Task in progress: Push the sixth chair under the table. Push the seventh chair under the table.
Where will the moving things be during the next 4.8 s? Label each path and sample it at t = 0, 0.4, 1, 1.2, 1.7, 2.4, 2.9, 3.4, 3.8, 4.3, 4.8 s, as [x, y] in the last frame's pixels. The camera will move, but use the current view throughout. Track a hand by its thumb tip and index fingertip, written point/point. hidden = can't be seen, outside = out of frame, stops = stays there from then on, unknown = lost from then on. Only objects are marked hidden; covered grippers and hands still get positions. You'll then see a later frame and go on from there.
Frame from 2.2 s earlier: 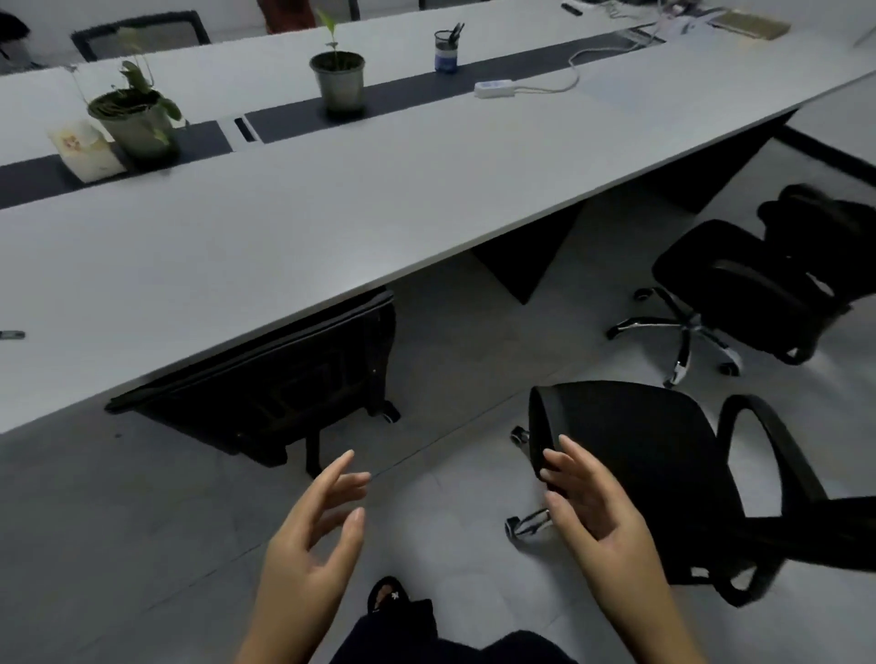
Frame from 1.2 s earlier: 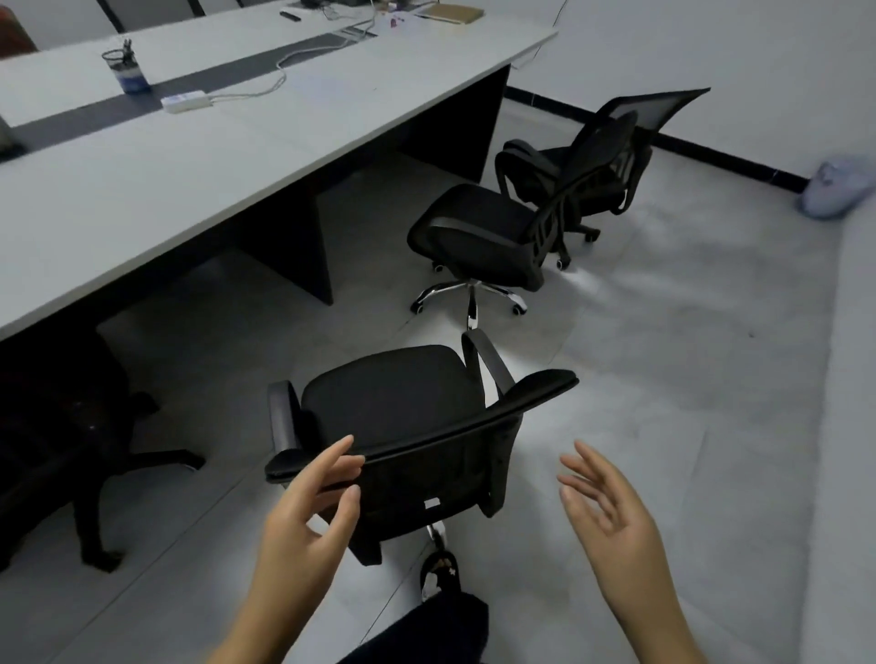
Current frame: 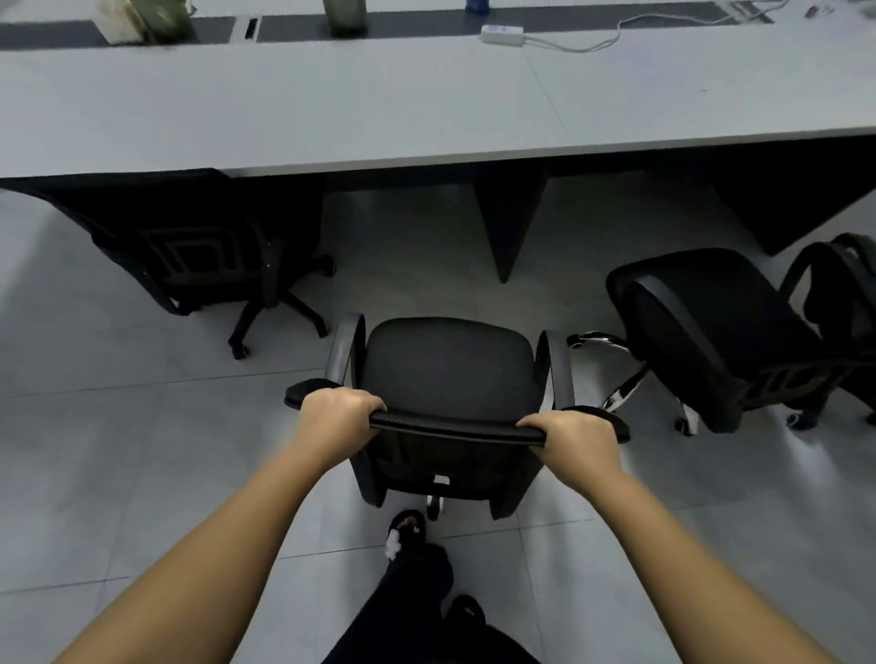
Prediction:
black office chair: [449, 411] [432, 346] [446, 264] [449, 246] [447, 226] [467, 219] stops
left hand: [366, 430]/[376, 426] [365, 324]/[371, 320] [401, 212]/[400, 213] [412, 182]/[412, 189] [402, 148]/[407, 158] [444, 108]/[442, 108] [487, 103]/[487, 80] [541, 111]/[560, 87] [609, 200]/[656, 164] [817, 338]/outside outside
right hand: [532, 437]/[519, 426] [497, 318]/[489, 314] [509, 196]/[498, 199] [512, 174]/[501, 178] [504, 147]/[494, 154] [516, 110]/[508, 92] [589, 131]/[596, 102] [626, 165]/[658, 144] [723, 278]/[771, 265] outside outside

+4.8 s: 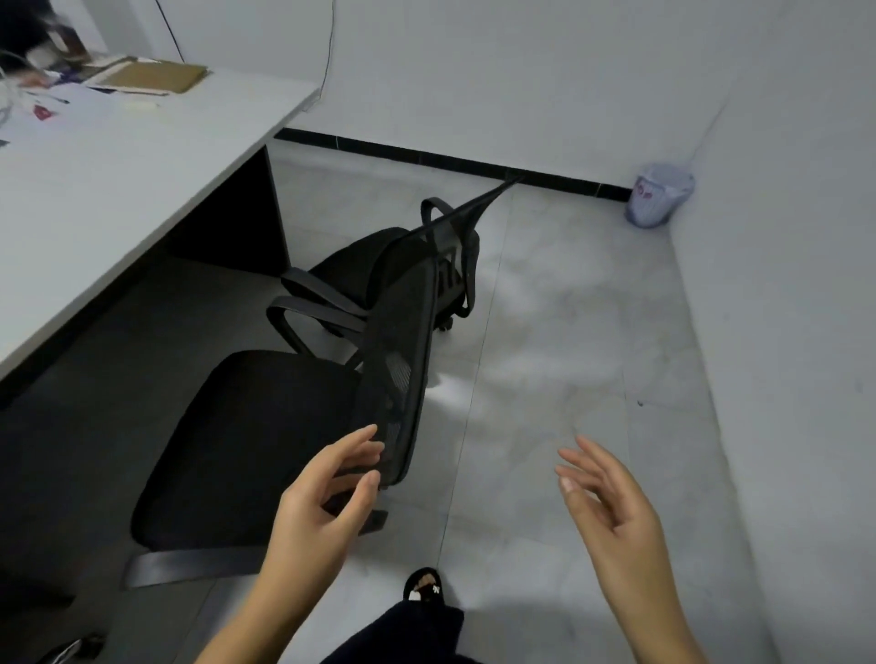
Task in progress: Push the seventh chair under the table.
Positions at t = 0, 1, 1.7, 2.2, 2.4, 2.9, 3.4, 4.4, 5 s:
black office chair: [294, 438] [294, 438] [297, 439] [232, 414] [208, 401] [160, 380] [108, 382] [68, 394] [177, 327]
left hand: [373, 480]/[386, 431] [434, 363]/[401, 365] [394, 451]/[374, 413] [226, 447]/[228, 415] [166, 421]/[166, 392] [71, 388]/[81, 362] outside/[0, 357] outside outside
right hand: [558, 485]/[568, 441] [438, 294]/[409, 284] [425, 317]/[394, 332] [314, 319]/[282, 337] [277, 309]/[241, 324] [200, 282]/[164, 298] [114, 269]/[84, 290] [93, 291]/[58, 312] [47, 255]/outside

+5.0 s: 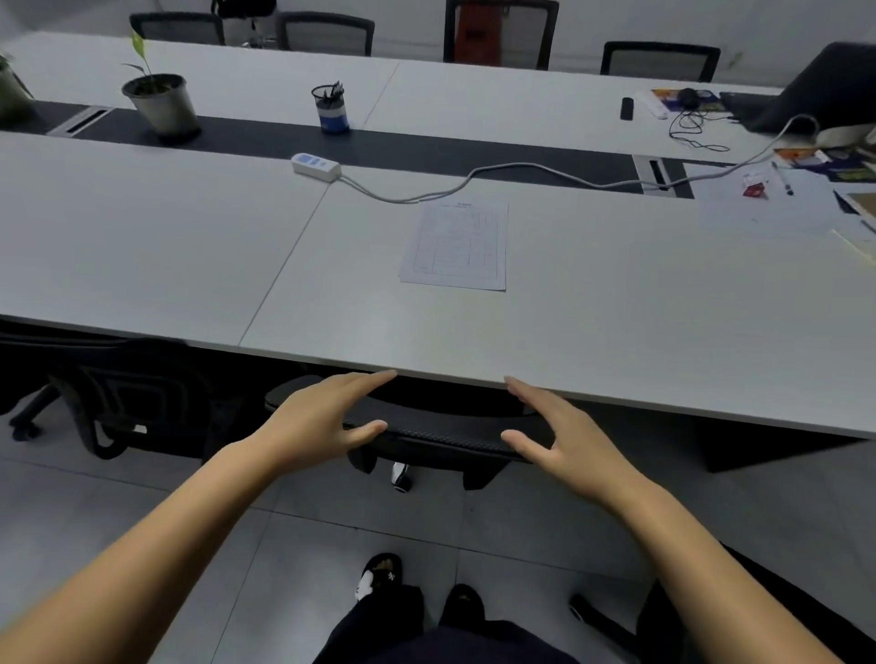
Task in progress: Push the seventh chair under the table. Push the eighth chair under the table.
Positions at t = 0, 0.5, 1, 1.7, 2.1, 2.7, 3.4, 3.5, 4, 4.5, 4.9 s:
black office chair: [787, 609] [787, 609] [787, 609] [787, 609] [787, 609] outside outside outside outside outside outside
left hand: [389, 423]/[396, 365] [366, 494]/[378, 429] outside/[501, 636] unknown
right hand: [502, 432]/[502, 373] [596, 552]/[606, 495] outside unknown

